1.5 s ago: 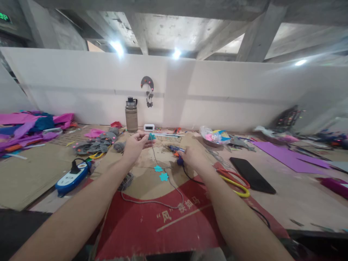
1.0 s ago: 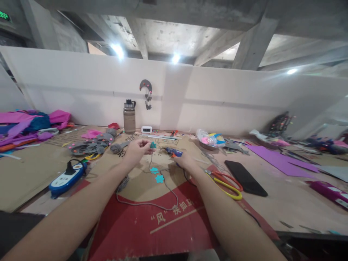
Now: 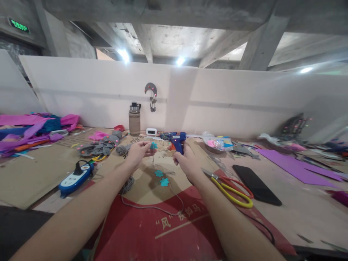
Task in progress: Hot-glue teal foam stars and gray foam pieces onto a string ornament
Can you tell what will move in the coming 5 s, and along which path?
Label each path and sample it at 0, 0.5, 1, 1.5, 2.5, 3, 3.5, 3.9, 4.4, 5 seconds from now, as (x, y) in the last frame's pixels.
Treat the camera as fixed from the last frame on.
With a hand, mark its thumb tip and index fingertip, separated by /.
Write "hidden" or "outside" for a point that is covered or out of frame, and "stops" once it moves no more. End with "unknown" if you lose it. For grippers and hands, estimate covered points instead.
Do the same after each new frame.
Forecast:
blue hot glue gun: (177, 139) (171, 143) (169, 144) (169, 145) (170, 144) (171, 144) (179, 144) (176, 156) (183, 157) hidden
left hand: (152, 143)/(152, 144) (152, 142)/(151, 143) (152, 141)/(150, 143) (153, 141)/(151, 144) (153, 142)/(150, 143) (153, 142)/(151, 143) (154, 143)/(153, 144) (155, 145)/(155, 146) (158, 149)/(159, 149) (161, 153)/(161, 153)
right hand: (175, 152)/(174, 145) (169, 151)/(169, 145) (167, 153)/(167, 145) (168, 153)/(168, 145) (168, 153)/(168, 145) (168, 153)/(168, 146) (175, 149)/(175, 151) (180, 152)/(182, 153) (161, 154)/(164, 153) (168, 152)/(167, 151)

